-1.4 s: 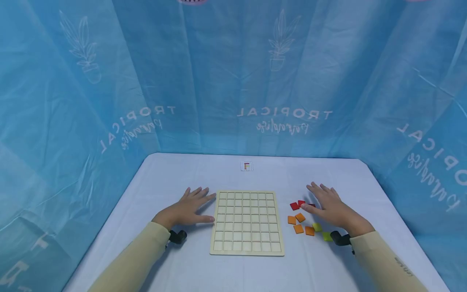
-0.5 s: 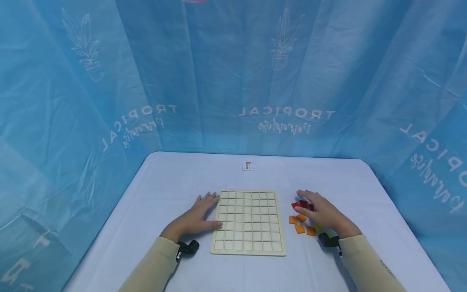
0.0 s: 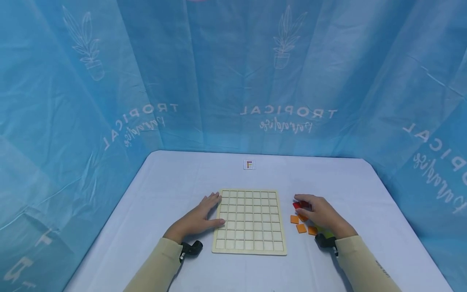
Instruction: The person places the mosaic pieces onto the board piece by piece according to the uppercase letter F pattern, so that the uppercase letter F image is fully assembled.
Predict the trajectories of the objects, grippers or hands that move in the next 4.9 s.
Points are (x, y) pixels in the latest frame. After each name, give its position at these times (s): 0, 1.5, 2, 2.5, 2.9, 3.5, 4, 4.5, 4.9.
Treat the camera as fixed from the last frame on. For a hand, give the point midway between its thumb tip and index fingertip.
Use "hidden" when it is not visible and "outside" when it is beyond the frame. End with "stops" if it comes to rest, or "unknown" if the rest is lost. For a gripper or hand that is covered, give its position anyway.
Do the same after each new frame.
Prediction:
red square tile: (296, 205) (282, 197) (262, 198) (246, 199) (240, 199) stops
right hand: (289, 204) (274, 197) (255, 198) (238, 199) (232, 199) (232, 200) (243, 199) (275, 196) (293, 200)

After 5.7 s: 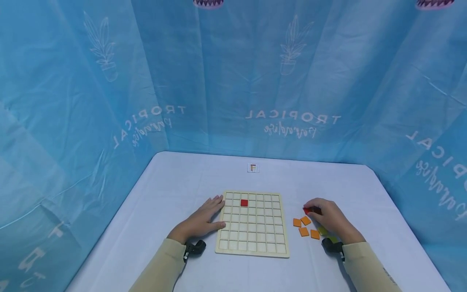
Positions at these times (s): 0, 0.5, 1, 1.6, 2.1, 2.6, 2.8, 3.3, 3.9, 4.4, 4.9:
red square tile: (307, 210) (303, 207) (285, 198) (257, 199) (252, 203) stops
red square tile: (318, 211) (318, 211) (318, 211) (318, 211) (318, 211) (318, 211) (318, 211) (318, 211) (317, 210) (316, 207) (297, 203)
right hand: (299, 209) (295, 206) (277, 198) (249, 200) (243, 202) (253, 198) (269, 196) (307, 203) (309, 210) (307, 207) (289, 203)

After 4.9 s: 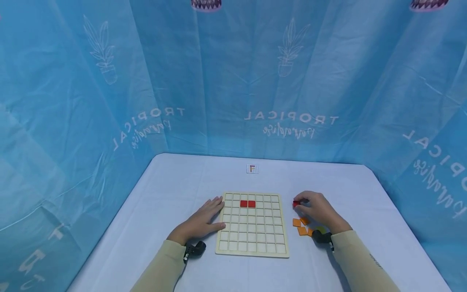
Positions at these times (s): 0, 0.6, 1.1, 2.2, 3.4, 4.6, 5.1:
red square tile: (296, 204) (267, 202) (259, 204) stops
orange square tile: (296, 222) (296, 222) (296, 222) (296, 222) (296, 223) (266, 207) (247, 211)
right hand: (288, 203) (259, 203) (251, 203) (269, 201) (288, 222) (257, 207) (240, 211)

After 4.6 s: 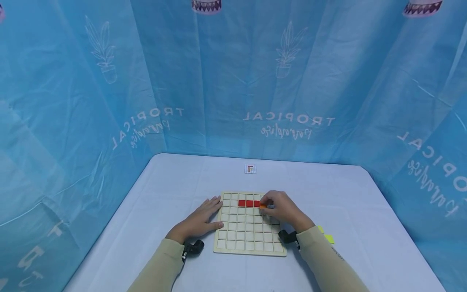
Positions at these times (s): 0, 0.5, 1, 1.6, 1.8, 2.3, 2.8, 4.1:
orange square tile: (263, 207) (245, 210) (241, 210) stops
orange square tile: hidden hidden hidden hidden hidden hidden (302, 222) (288, 209)
right hand: (255, 207) (238, 211) (233, 209) (234, 210) (240, 210) (277, 209) (293, 219) (279, 208)

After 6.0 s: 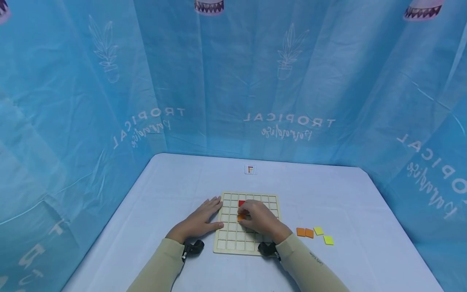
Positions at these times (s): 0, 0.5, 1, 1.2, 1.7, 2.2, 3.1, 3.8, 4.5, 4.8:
orange square tile: (301, 232) (301, 232) (301, 232) (301, 232) (297, 228) (272, 219) (241, 224) stops
right hand: (233, 217) (260, 211) (288, 225) (291, 231) (288, 225) (264, 218) (234, 224) (235, 224) (285, 219) (296, 233)

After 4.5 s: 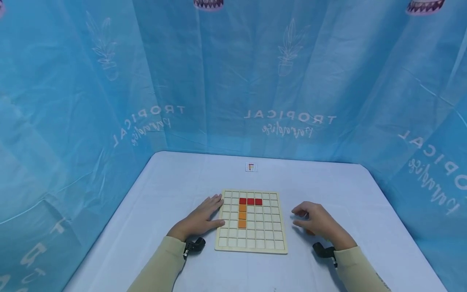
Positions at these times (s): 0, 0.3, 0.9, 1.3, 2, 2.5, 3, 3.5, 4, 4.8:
orange square tile: (310, 233) (310, 233) (310, 230) (292, 219) (247, 230) (241, 231) stops
right hand: (286, 217) (297, 231) (299, 229) (281, 220) (238, 230) (230, 232) (231, 232) (247, 229) (292, 222) (312, 229)

